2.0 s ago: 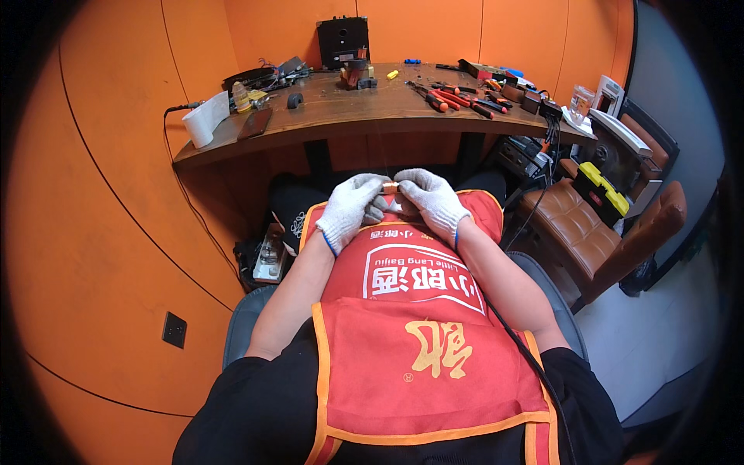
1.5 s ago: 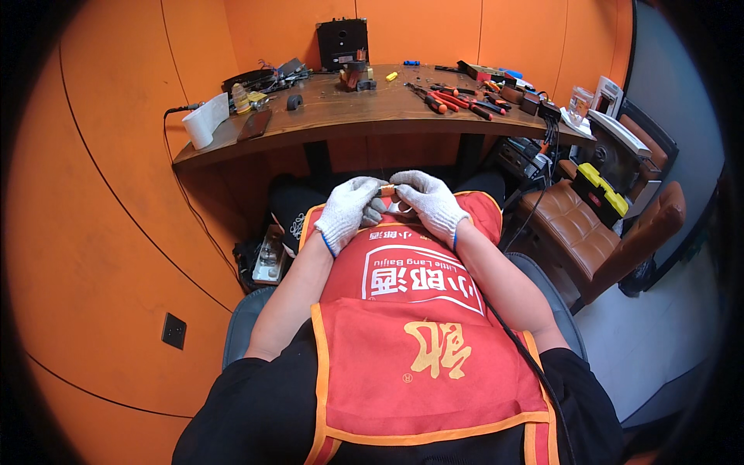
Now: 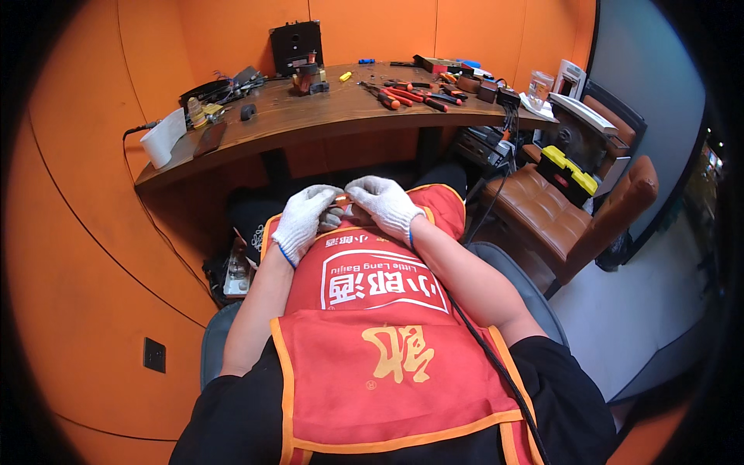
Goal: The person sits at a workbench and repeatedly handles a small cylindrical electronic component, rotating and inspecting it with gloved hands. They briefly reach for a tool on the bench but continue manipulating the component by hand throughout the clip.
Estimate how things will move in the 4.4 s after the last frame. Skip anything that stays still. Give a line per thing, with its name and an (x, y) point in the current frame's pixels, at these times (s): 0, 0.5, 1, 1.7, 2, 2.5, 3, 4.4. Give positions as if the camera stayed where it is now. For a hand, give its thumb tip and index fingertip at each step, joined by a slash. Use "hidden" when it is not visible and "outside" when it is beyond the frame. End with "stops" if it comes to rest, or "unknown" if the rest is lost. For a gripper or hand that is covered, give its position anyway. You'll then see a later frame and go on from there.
left hand: (328, 191)/(338, 191) (328, 190)/(337, 191) (326, 188)/(335, 191) (339, 196)/(342, 190) (339, 196)/(341, 191) (336, 197)/(337, 190) (330, 192)/(335, 195) (324, 191)/(325, 207)

